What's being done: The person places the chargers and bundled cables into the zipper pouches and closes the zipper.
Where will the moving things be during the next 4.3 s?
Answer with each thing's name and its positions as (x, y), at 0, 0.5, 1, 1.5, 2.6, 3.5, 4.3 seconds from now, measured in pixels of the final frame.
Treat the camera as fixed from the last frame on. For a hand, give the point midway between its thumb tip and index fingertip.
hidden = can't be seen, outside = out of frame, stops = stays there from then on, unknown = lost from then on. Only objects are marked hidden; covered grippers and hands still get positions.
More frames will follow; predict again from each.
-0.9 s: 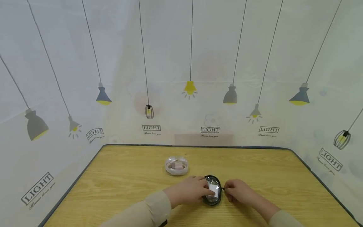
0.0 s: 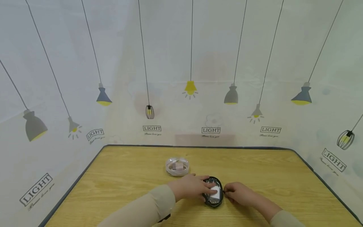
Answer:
right hand: (224, 191) (224, 194) (223, 197) (223, 198) (227, 194) (226, 185) (225, 183)

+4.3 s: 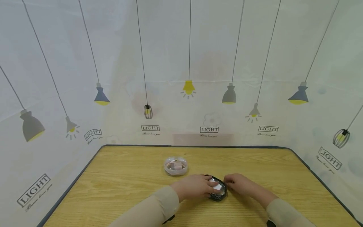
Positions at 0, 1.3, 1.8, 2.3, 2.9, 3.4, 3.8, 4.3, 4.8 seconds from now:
right hand: (223, 182) (229, 187) (229, 191) (229, 194) (230, 190) (231, 185) (228, 183) stops

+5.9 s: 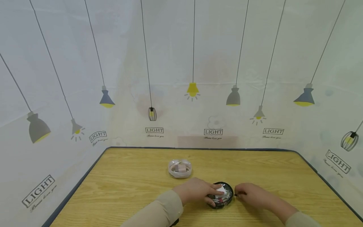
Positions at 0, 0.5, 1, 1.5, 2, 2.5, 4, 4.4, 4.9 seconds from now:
black zipper pouch with clear lid: (220, 195) (220, 195) (220, 195) (220, 195) (220, 195) (219, 195) (217, 186) stops
left hand: (218, 196) (219, 196) (219, 196) (219, 196) (217, 194) (217, 177) (212, 172) (206, 171) (206, 175)
right hand: (235, 193) (233, 196) (233, 198) (232, 198) (233, 198) (226, 203) (224, 192) (223, 189) (224, 185)

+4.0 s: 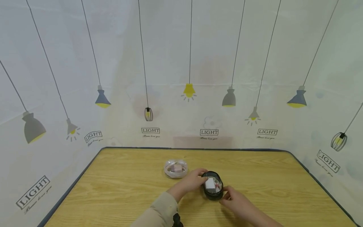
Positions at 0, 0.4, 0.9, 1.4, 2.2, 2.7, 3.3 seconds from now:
black zipper pouch with clear lid: (213, 185) (213, 184) (213, 183) (214, 183) (215, 176) (215, 171) (215, 170)
left hand: (207, 171) (202, 171) (202, 175) (202, 175) (204, 171) (205, 167) (203, 165)
right hand: (219, 192) (218, 188) (219, 185) (221, 182) (223, 174) (222, 167) (222, 166)

